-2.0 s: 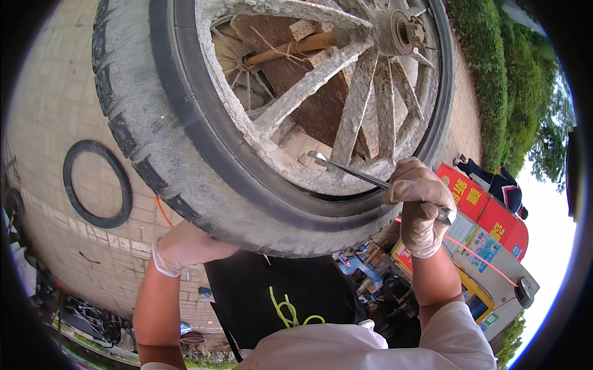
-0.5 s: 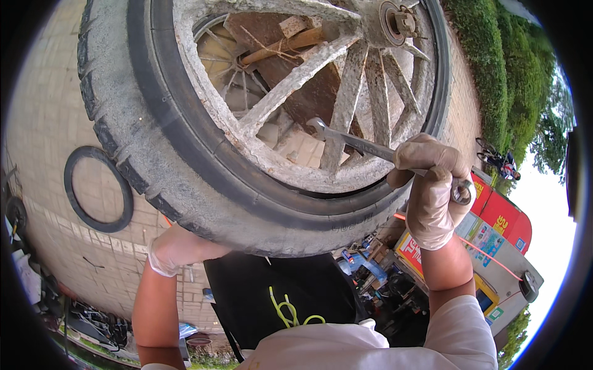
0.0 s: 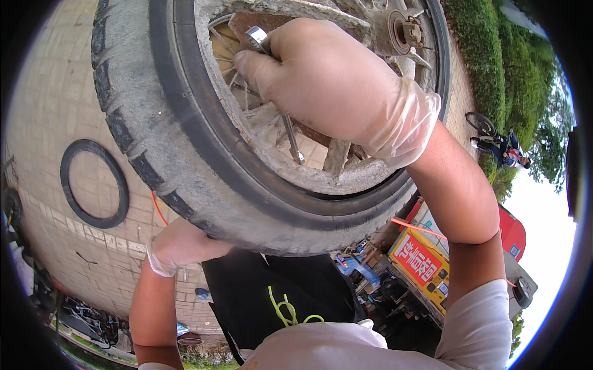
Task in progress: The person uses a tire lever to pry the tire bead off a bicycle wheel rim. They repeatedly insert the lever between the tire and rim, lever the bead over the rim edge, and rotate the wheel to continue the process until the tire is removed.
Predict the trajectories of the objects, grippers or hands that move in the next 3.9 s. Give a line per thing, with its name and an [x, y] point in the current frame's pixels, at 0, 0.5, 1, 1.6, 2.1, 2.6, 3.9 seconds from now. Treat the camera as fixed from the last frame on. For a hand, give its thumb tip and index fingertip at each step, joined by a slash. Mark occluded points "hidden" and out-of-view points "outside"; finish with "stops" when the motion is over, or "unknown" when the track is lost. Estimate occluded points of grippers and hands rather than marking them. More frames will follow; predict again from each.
silver combination wrench: [281, 106] [354, 183] [378, 187] [302, 99] [293, 117] [305, 94] [292, 97]
left hand: [231, 246]/[237, 216] [230, 250]/[239, 212] [227, 247]/[236, 212] [244, 243]/[249, 216] [246, 242]/[253, 213] [239, 242]/[243, 210] [229, 238]/[236, 212]
right hand: [258, 65]/[285, 86] [353, 222]/[346, 197] [352, 192]/[342, 173] [283, 125]/[311, 130] [283, 140]/[309, 135] [282, 117]/[310, 124] [270, 113]/[300, 120]

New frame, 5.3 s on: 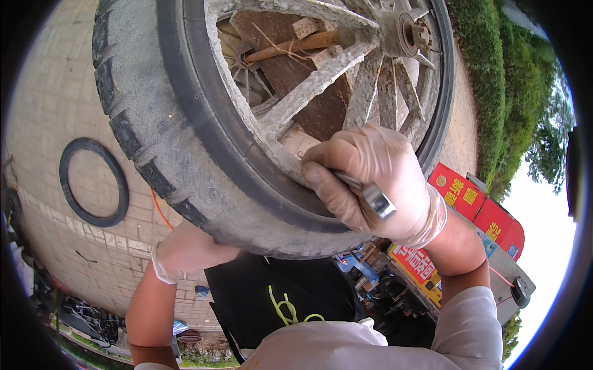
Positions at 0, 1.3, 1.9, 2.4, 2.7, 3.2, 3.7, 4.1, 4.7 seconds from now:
silver combination wrench: [347, 180] [289, 91] [349, 190] [336, 102] [293, 87] [346, 190] [342, 113] [275, 89] [375, 137]
metal pliers: hidden hidden [223, 256] [221, 255] [219, 255] [216, 254] [201, 235] hidden hidden
left hand: [240, 249]/[249, 219] [236, 244]/[238, 207] [254, 261]/[269, 246] [219, 237]/[226, 209] [220, 237]/[228, 212] [232, 243]/[256, 231] [215, 241]/[222, 208] [220, 242]/[227, 215] [220, 243]/[230, 211]
right hand: [316, 178]/[322, 165] [277, 114]/[307, 120] [344, 210]/[337, 189] [309, 108]/[317, 121] [274, 102]/[305, 116] [339, 212]/[331, 188] [315, 115]/[324, 131] [274, 107]/[300, 115] [365, 133]/[346, 138]

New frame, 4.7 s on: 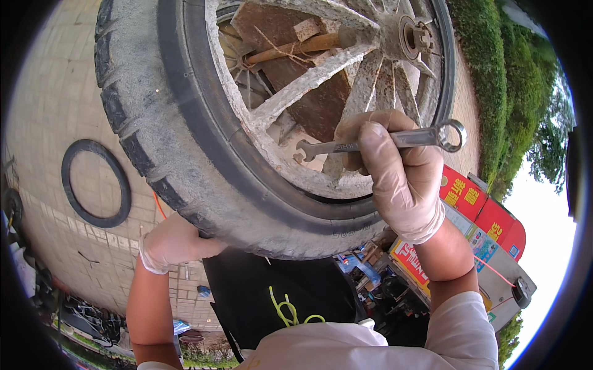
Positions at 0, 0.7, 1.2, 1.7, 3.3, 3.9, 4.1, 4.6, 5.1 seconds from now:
silver combination wrench: [375, 142] [358, 188] [365, 185] [370, 128] [356, 197] [312, 98] [348, 157] [373, 155] [354, 176]
left hand: [222, 245]/[232, 214] [231, 240]/[238, 211] [229, 246]/[240, 217] [225, 244]/[234, 215] [241, 253]/[265, 244] [232, 245]/[237, 211] [233, 250]/[240, 217] [222, 247]/[230, 219] [233, 246]/[241, 219]
right hand: [365, 139]/[347, 144] [340, 179]/[335, 173] [363, 201]/[355, 184] [361, 113]/[349, 128] [362, 220]/[351, 197] [291, 94]/[317, 121] [319, 159]/[325, 156] [361, 146]/[345, 154] [328, 167]/[329, 165]

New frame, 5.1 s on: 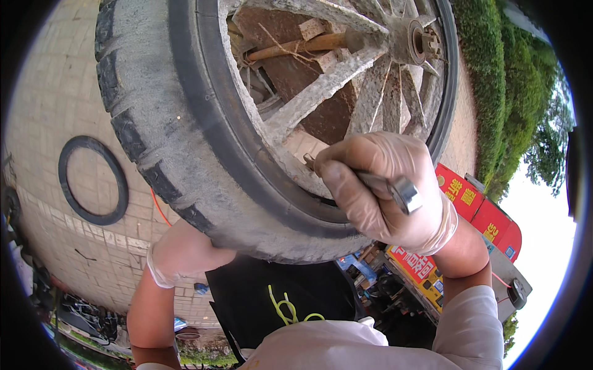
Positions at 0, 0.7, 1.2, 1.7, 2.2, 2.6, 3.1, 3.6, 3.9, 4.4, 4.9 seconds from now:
silver combination wrench: [361, 179] [353, 131] [355, 203] [348, 120] [364, 200] [356, 128] [312, 118] [387, 165] [342, 118] [379, 189] [343, 122]
left hand: [234, 246]/[243, 219] [228, 235]/[233, 211] [237, 255]/[248, 230] [222, 245]/[225, 210] [231, 246]/[241, 214] [226, 242]/[230, 213] [233, 245]/[241, 216] [228, 248]/[239, 224] [230, 241]/[235, 213] [229, 246]/[236, 222] [228, 240]/[236, 214]
right hand: [336, 170]/[336, 168] [327, 127]/[330, 134] [357, 230]/[351, 209] [324, 115]/[331, 136] [364, 226]/[358, 202] [330, 124]/[333, 141] [306, 130]/[331, 141] [394, 166]/[373, 161] [315, 116]/[325, 130] [391, 217]/[377, 191] [315, 116]/[327, 133]

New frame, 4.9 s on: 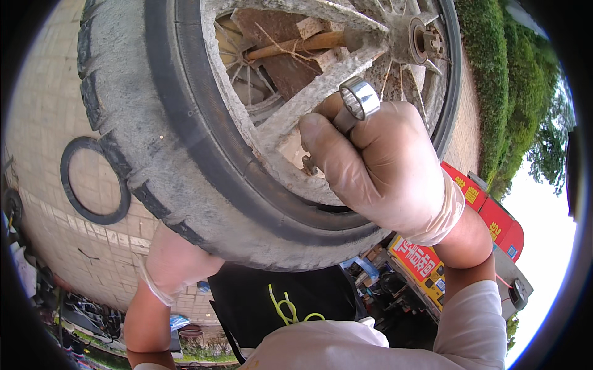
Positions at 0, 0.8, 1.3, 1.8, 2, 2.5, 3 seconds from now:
silver combination wrench: [338, 128] [381, 158] [303, 117] [384, 193] [383, 161] [325, 163] [330, 168]
dirty spoked wheel with tire: [274, 116] [274, 114] [275, 114] [278, 110] [277, 107] [291, 107] [295, 105]
metal pliers: hidden hidden hidden hidden hidden [219, 245] [256, 261]
left hand: [226, 243]/[233, 217] [231, 252]/[238, 223] [227, 238]/[230, 214] [239, 255]/[250, 239] [226, 245]/[232, 222] [237, 250]/[244, 229] [247, 262]/[257, 238]
right hand: [309, 123]/[322, 139] [382, 147]/[356, 155] [282, 120]/[320, 141] [409, 225]/[386, 197] [423, 166]/[385, 157] [315, 166]/[306, 155] [316, 173]/[308, 155]

